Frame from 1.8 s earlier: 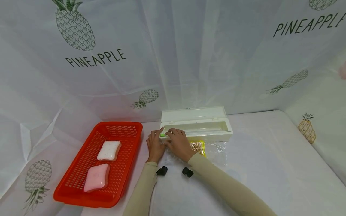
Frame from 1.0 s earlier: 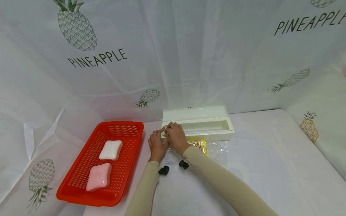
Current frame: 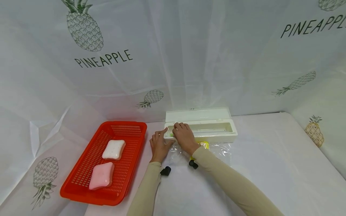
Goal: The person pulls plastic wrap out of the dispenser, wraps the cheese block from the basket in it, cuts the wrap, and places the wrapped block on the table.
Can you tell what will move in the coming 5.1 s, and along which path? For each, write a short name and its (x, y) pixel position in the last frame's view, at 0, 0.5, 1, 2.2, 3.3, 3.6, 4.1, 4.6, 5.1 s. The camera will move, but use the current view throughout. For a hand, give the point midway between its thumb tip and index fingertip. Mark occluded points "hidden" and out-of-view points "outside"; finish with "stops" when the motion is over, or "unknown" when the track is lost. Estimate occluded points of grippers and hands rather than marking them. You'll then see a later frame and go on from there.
green sliding cutter: (172, 135) (173, 134) (171, 135) (192, 134) (212, 133) (220, 133) (233, 132) hidden hidden
clear plastic wrap sheet: (211, 151) (211, 151) (211, 151) (211, 151) (211, 151) (211, 151) (211, 151) (211, 151) (198, 152)
left hand: (171, 135) (171, 136) (171, 135) (172, 136) (171, 136) (171, 136) (171, 136) (171, 137) (176, 146)
right hand: (174, 136) (175, 135) (172, 136) (193, 135) (215, 135) (225, 135) (239, 134) (223, 138) (221, 138)

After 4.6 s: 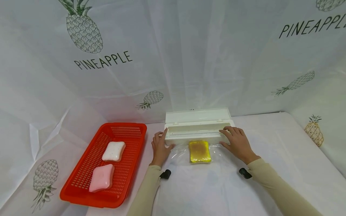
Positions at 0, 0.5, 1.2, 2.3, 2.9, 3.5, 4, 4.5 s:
yellow cheese block: (200, 152) (200, 152) (200, 152) (200, 152) (199, 158) (198, 161) stops
clear plastic wrap sheet: (199, 152) (198, 150) (198, 150) (198, 150) (198, 152) (199, 159) (201, 164) (197, 156)
left hand: (171, 138) (176, 147) (175, 150) (172, 150) (198, 162) (195, 162) (201, 174) (201, 178)
right hand: (224, 139) (221, 139) (224, 145) (221, 151) (199, 162) (206, 163) (214, 172) (210, 176)

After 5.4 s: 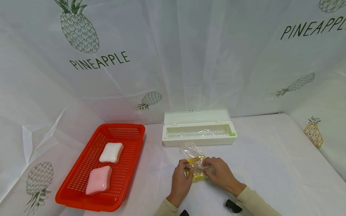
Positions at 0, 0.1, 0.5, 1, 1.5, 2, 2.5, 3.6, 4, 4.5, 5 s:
yellow cheese block: (197, 169) (198, 169) (198, 167) (196, 167) (198, 173) (199, 174) (198, 173) (199, 174) stops
clear plastic wrap sheet: (196, 163) (196, 163) (196, 163) (194, 162) (196, 167) (198, 168) (197, 167) (197, 169) (199, 171) (199, 174) (200, 175)
left hand: (193, 169) (193, 170) (199, 176) (198, 178) (199, 184) (196, 176) (189, 166) (189, 164) (193, 169) (194, 170) (195, 174)
right hand: (204, 170) (204, 169) (205, 164) (203, 174) (203, 182) (205, 173) (206, 162) (203, 167) (203, 167) (203, 168) (203, 171)

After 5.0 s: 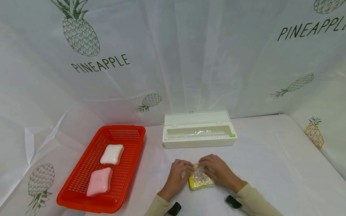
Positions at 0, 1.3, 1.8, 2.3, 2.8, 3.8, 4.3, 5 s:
yellow cheese block: (200, 176) (200, 176) (199, 176) (200, 176) (200, 177) (198, 177) (198, 178) (222, 170)
clear plastic wrap sheet: (200, 176) (200, 175) (199, 176) (200, 176) (200, 177) (198, 177) (198, 178) (222, 170)
left hand: (195, 175) (197, 185) (197, 186) (197, 187) (197, 183) (189, 177) (191, 179) (216, 174)
right hand: (203, 172) (207, 183) (208, 181) (206, 180) (208, 175) (206, 175) (208, 182) (234, 173)

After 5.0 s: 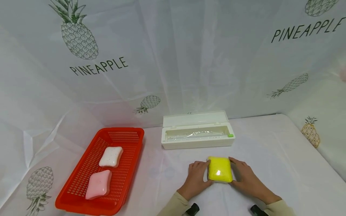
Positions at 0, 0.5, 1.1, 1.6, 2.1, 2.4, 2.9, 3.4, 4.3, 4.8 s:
yellow cheese block: (220, 169) (243, 162) (258, 158) stops
clear plastic wrap sheet: (220, 169) (243, 162) (258, 158) stops
left hand: (215, 174) (238, 166) (254, 162) (249, 161) (220, 154) (200, 149) (183, 141) (178, 136) (180, 138) (179, 140)
right hand: (232, 173) (257, 165) (272, 158) (273, 157) (247, 149) (230, 145) (216, 138) (213, 135) (211, 137) (211, 138)

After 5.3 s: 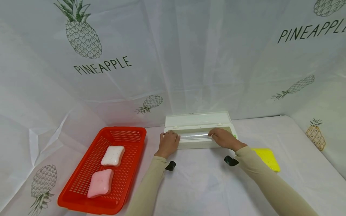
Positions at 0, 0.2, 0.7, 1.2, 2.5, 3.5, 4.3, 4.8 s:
roll of plastic wrap: (198, 136) (198, 136) (198, 136) (198, 136) (195, 136) (207, 134) (191, 136) (197, 136)
left hand: (180, 139) (179, 140) (177, 138) (177, 138) (179, 137) (178, 137) (174, 134) (173, 135)
right hand: (213, 136) (212, 137) (212, 137) (213, 137) (198, 136) (188, 137) (192, 134) (201, 134)

